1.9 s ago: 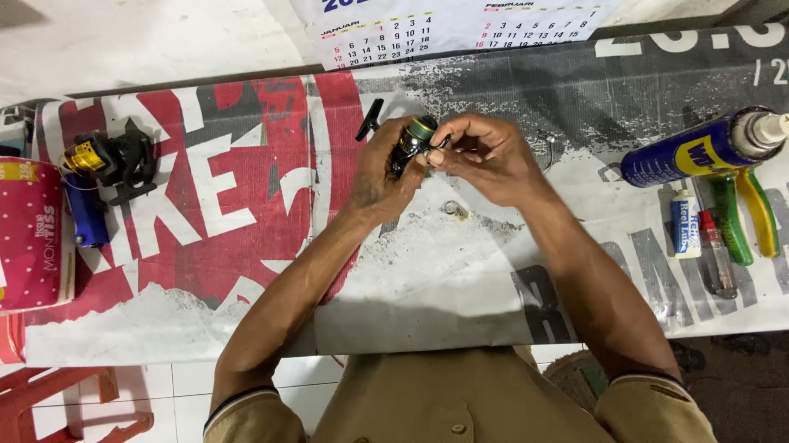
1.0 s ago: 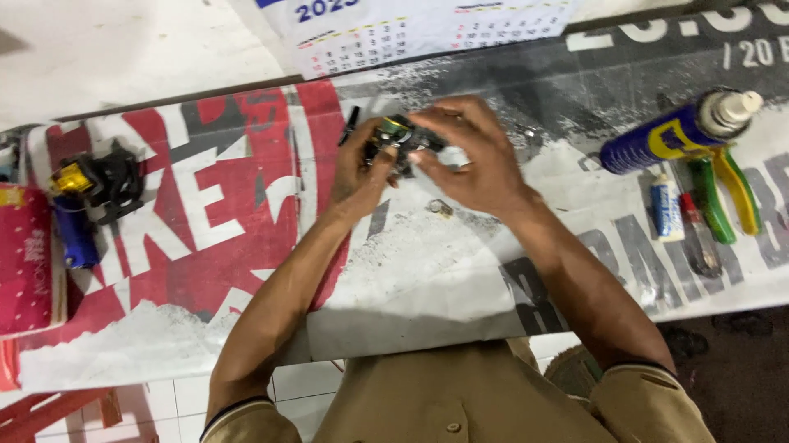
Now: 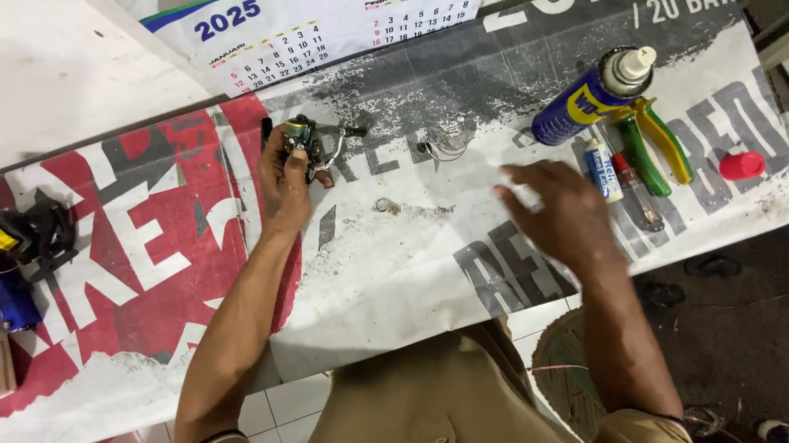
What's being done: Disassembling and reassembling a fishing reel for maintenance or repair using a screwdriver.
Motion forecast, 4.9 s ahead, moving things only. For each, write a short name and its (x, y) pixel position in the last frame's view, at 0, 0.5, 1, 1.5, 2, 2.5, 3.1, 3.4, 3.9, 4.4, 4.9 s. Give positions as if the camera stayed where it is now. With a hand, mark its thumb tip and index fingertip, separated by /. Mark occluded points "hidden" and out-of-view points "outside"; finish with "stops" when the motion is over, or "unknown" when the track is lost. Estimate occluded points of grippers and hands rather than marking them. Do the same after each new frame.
black fishing reel with green spool: (301, 143) (345, 147) (353, 143) (304, 139) (299, 140) (301, 140) stops
red-handled screwdriver: (626, 175) (628, 162) (649, 162) (459, 200) (375, 169) (367, 169) (365, 170) (366, 169) (371, 168) (376, 166) (371, 172)
left hand: (296, 155)/(290, 125) (346, 161)/(347, 130) (357, 156)/(357, 126) (313, 151)/(300, 117) (313, 149)/(292, 119) stops
right hand: (500, 189)/(495, 173) (636, 166)/(638, 159) (633, 170)/(654, 178) (461, 222)/(463, 178) (402, 182)/(380, 165) (392, 178)/(371, 167) (392, 179)/(369, 168) (387, 177)/(380, 163) (378, 195)/(388, 144) (378, 187)/(412, 154) (382, 168)/(396, 158)

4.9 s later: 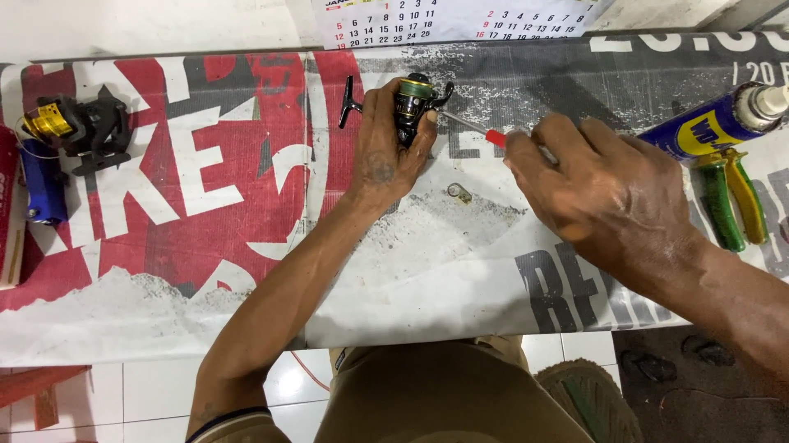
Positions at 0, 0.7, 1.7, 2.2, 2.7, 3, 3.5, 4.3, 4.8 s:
right hand: (510, 138)/(530, 131) (510, 149)/(539, 135) (509, 166)/(537, 124) (519, 157)/(534, 125) (516, 152)/(541, 123) (527, 149)/(539, 116) (516, 157)/(542, 133) (551, 135)/(545, 132) (542, 158)/(535, 141)

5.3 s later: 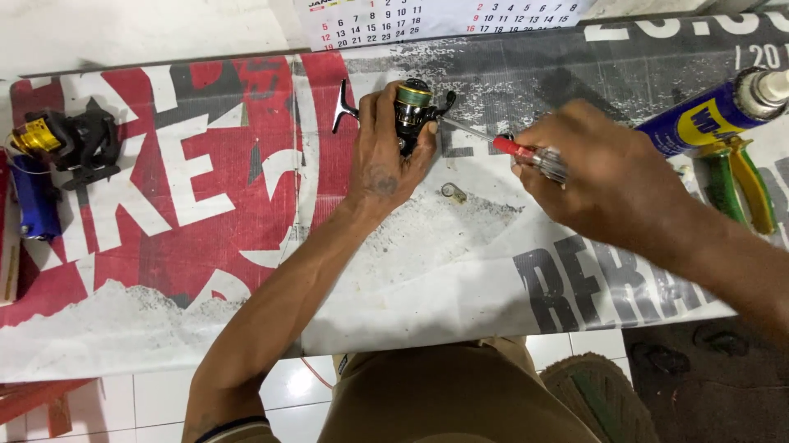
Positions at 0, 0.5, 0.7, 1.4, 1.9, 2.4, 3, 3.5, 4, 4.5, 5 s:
red-handled screwdriver: (509, 146) (508, 151) (501, 142) (509, 152) (503, 145) (503, 151) (507, 158) (509, 152) (497, 142) (480, 128) (490, 132)
right hand: (525, 174)/(525, 139) (517, 187)/(522, 147) (549, 165)/(512, 131) (515, 172)/(508, 143) (522, 171)/(506, 138) (528, 171)/(513, 147) (512, 178)/(499, 148) (535, 153)/(497, 139) (529, 142)/(489, 126) (518, 141)/(529, 125) (496, 149)/(499, 151)

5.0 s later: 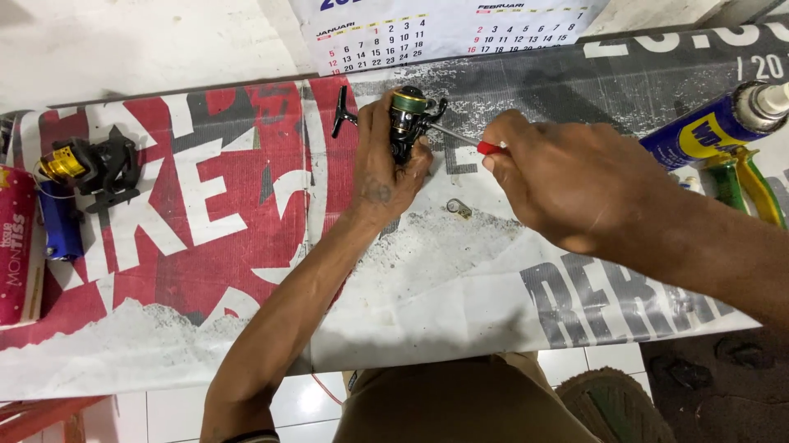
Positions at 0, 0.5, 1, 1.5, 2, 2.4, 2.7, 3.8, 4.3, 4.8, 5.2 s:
black fishing reel with green spool: (407, 119) (406, 115) (401, 115) (400, 117) (392, 116) (403, 118) (405, 116) (396, 113) (394, 113) (393, 113) (389, 110)
red-handled screwdriver: (488, 148) (486, 151) (483, 146) (490, 151) (533, 116) (450, 112) (452, 103) (454, 114) (451, 125) (456, 136) (453, 145)
left hand: (423, 147)/(397, 90) (419, 136)/(395, 85) (414, 133)/(389, 85) (415, 136)/(390, 88) (390, 127)/(394, 89) (402, 131)/(411, 101) (403, 127)/(414, 99) (395, 123)/(402, 85) (396, 126)/(396, 87) (397, 129)/(394, 89) (391, 123)/(384, 77)
right hand: (494, 164)/(497, 166) (496, 153)/(489, 168) (485, 149)/(488, 148) (528, 182)/(483, 150) (505, 148)/(525, 121) (417, 124)/(416, 77) (413, 118)/(419, 90) (418, 116)/(423, 105) (416, 121)/(422, 113) (411, 131)/(418, 123) (410, 136)/(415, 125)

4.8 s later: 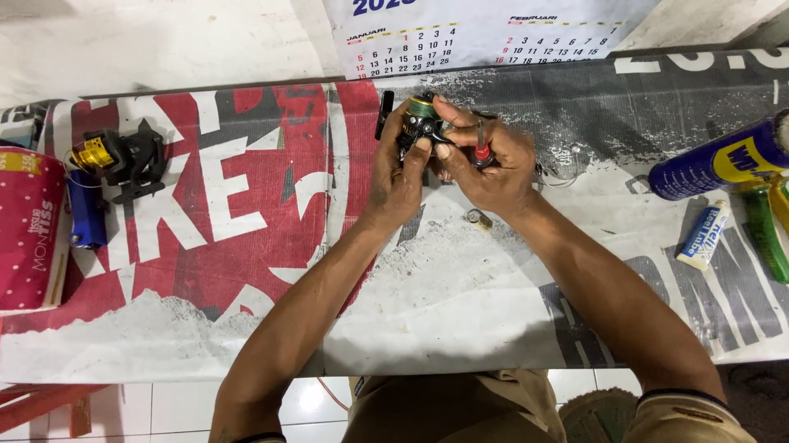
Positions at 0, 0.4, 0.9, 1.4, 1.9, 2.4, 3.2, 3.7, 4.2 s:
black fishing reel with green spool: (420, 126) (416, 122) (416, 122) (417, 125) (426, 129) (423, 121) (435, 134) (429, 135) (426, 132)
red-handled screwdriver: (482, 151) (479, 160) (477, 160) (469, 147) (478, 135) (506, 106) (472, 114) (513, 112) (515, 167)
left hand: (423, 141)/(421, 101) (418, 136)/(413, 90) (417, 137)/(413, 89) (422, 143)/(421, 99) (427, 147)/(432, 103) (422, 135)/(416, 91) (433, 148)/(445, 106) (424, 144)/(435, 106) (414, 141)/(430, 112)
right hand: (437, 145)/(445, 137) (436, 150)/(441, 139) (433, 152)/(445, 121) (434, 150)/(435, 115) (444, 134)/(444, 90) (495, 144)/(500, 108) (450, 136)/(444, 107) (486, 137)/(488, 112) (509, 188)/(507, 160)

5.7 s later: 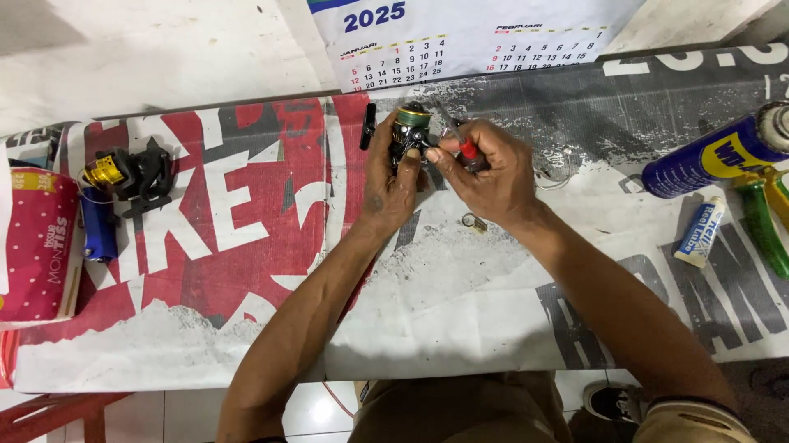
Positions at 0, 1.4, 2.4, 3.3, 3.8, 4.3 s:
red-handled screwdriver: (469, 150) (514, 119) (497, 203) (492, 171) stops
small metal ring part: (473, 223) (473, 223) hidden (476, 196) (464, 193) (458, 205)
left hand: (413, 146)/(404, 99) (423, 153)/(426, 109) (403, 155)/(405, 118) (405, 151)/(407, 116) (399, 148)/(404, 112) (394, 149)/(391, 117)
right hand: (436, 150)/(447, 149) (466, 126)/(473, 114) (483, 232)/(477, 219) (482, 204)/(484, 214) (472, 196)/(468, 205) (478, 221)/(461, 214)

